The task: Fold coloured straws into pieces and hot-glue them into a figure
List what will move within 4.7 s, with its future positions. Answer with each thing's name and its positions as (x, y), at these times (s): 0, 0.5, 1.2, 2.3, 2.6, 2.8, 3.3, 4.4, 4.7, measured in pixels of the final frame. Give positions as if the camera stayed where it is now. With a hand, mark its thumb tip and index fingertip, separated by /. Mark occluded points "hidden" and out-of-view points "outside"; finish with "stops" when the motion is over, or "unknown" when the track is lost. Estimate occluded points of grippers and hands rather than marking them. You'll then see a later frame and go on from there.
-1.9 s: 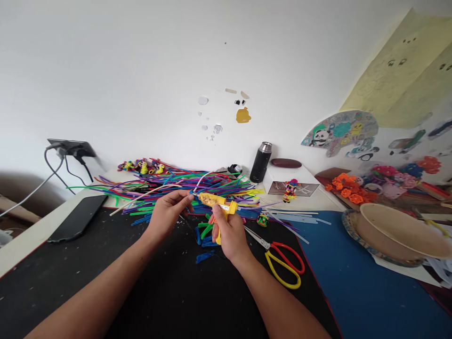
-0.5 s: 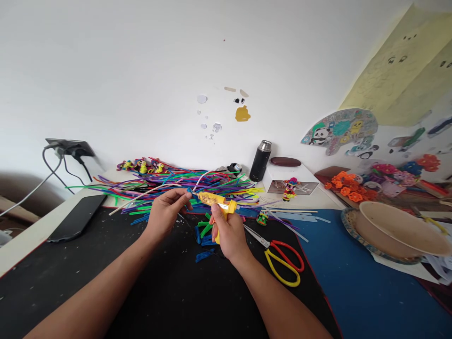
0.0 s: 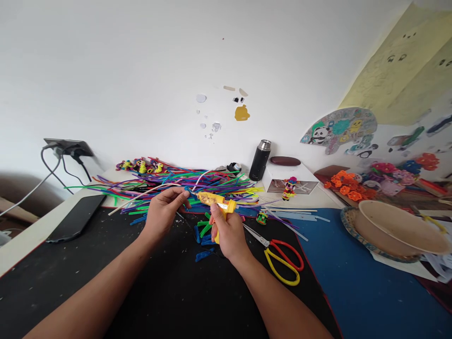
yellow hot glue gun: (219, 202) (219, 202) (219, 202) (219, 202) (218, 203) (218, 203) (194, 226) (166, 271) (163, 279)
folded blue straw piece: (187, 190) (185, 189) (183, 187) (179, 185) (179, 185) (178, 185) (168, 178) (166, 178) (171, 181)
left hand: (189, 193)/(187, 195) (188, 192)/(186, 193) (186, 190)/(184, 193) (183, 189)/(181, 191) (182, 188)/(180, 190) (182, 188)/(180, 189) (172, 181)/(168, 184) (171, 180)/(167, 183) (174, 182)/(173, 186)
right hand: (213, 202)/(211, 226) (213, 202)/(212, 226) (212, 202)/(212, 226) (212, 202)/(212, 226) (211, 204)/(212, 227) (211, 203)/(211, 227) (185, 233)/(193, 239) (181, 250)/(178, 250) (210, 214)/(210, 215)

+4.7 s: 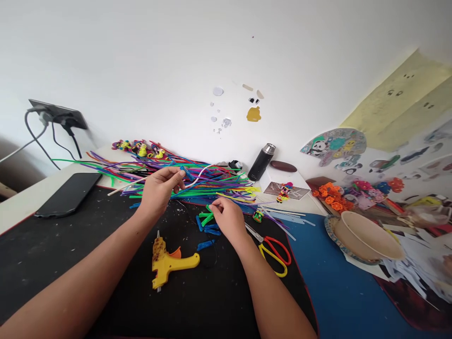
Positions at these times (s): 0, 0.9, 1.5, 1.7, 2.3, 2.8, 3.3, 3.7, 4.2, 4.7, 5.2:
folded blue straw piece: (183, 170) (196, 182) (210, 198) (211, 198) (211, 200) (212, 200) (213, 200) (213, 198) hidden hidden hidden
folded green straw piece: (210, 208) (211, 201) (218, 203) (216, 204) (214, 205) (214, 206) (215, 206) (215, 204) (216, 201) (210, 203) (210, 200)
left hand: (186, 173)/(183, 176) (201, 186)/(197, 189) (213, 200)/(207, 205) (213, 201)/(207, 205) (216, 205)/(209, 206) (215, 204)/(209, 208) (218, 204)/(210, 207) (217, 203)/(211, 204) (215, 198)/(211, 206) (214, 196)/(207, 203) (210, 193)/(203, 201)
right hand: (211, 207)/(211, 208) (212, 200)/(213, 204) (218, 198)/(219, 202) (217, 199)/(217, 203) (214, 201)/(215, 204) (213, 201)/(215, 205) (214, 200)/(217, 206) (217, 197)/(210, 210) (220, 196)/(216, 214) (215, 200)/(210, 216) (216, 199)/(211, 211)

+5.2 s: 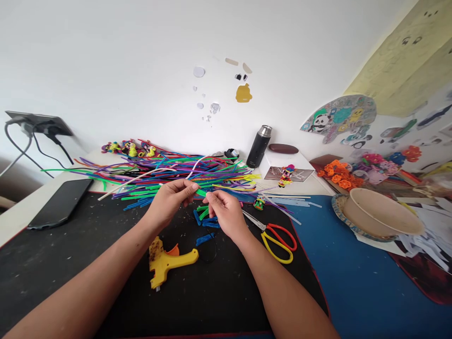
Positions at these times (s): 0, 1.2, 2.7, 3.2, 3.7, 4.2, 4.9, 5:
left hand: (200, 185)/(195, 195) (206, 193)/(205, 194) (203, 188)/(206, 189) (206, 191)/(207, 184) (205, 189)/(209, 187) (203, 189)/(207, 187) (193, 178)/(188, 197) (192, 178)/(189, 197)
right hand: (207, 192)/(206, 204) (207, 191)/(205, 207) (205, 194)/(207, 204) (205, 193)/(207, 204) (207, 192)/(208, 205) (208, 193)/(209, 206) (215, 186)/(213, 201) (215, 186)/(213, 202)

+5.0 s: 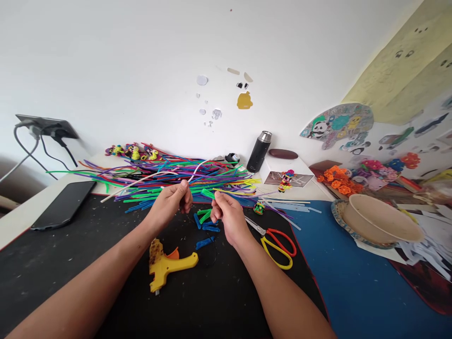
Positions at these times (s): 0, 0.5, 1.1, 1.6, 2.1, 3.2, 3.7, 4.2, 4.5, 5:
folded green straw piece: (208, 194) (206, 196) (203, 196) (200, 193) (201, 194) (201, 194) (200, 193) (200, 193) (193, 187) (179, 175)
left hand: (194, 182)/(191, 200) (204, 195)/(201, 193) (206, 200)/(206, 195) (201, 192)/(204, 191) (202, 194)/(200, 196) (201, 194)/(198, 197) (199, 193)/(196, 196) (200, 194)/(197, 198) (192, 187)/(189, 191) (179, 175)/(172, 179)
right hand: (216, 190)/(214, 205) (214, 191)/(212, 209) (211, 193)/(207, 209) (206, 197)/(199, 209) (200, 202)/(200, 212) (198, 204)/(199, 212) (199, 203)/(200, 211) (198, 205)/(201, 212) (195, 211)/(195, 217) (208, 198)/(213, 216)

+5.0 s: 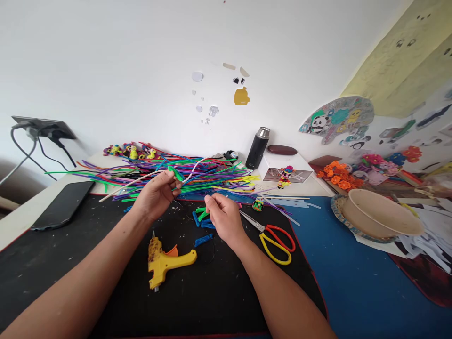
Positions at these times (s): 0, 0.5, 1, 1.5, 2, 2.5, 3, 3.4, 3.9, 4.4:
yellow hot glue gun: (162, 263) (162, 263) (162, 263) (162, 263) (163, 263) (166, 234) (214, 188) stops
folded green straw piece: (176, 173) (181, 177) (181, 179) (182, 179) (183, 180) (171, 171) (170, 170) (186, 182) stops
left hand: (176, 173)/(169, 177) (180, 177)/(176, 180) (181, 177)/(177, 180) (183, 178)/(178, 183) (184, 179)/(178, 182) (169, 170)/(164, 173) (170, 171)/(165, 175) (186, 181)/(181, 183) (188, 185)/(185, 184) (189, 184)/(185, 184)
right hand: (206, 195)/(211, 214) (200, 200)/(199, 217) (160, 266)/(166, 238) (161, 279)/(170, 255) (168, 278)/(169, 255) (168, 250)/(169, 234) (212, 188)/(204, 197) (216, 186)/(204, 199) (214, 188)/(207, 205) (211, 189)/(207, 209)

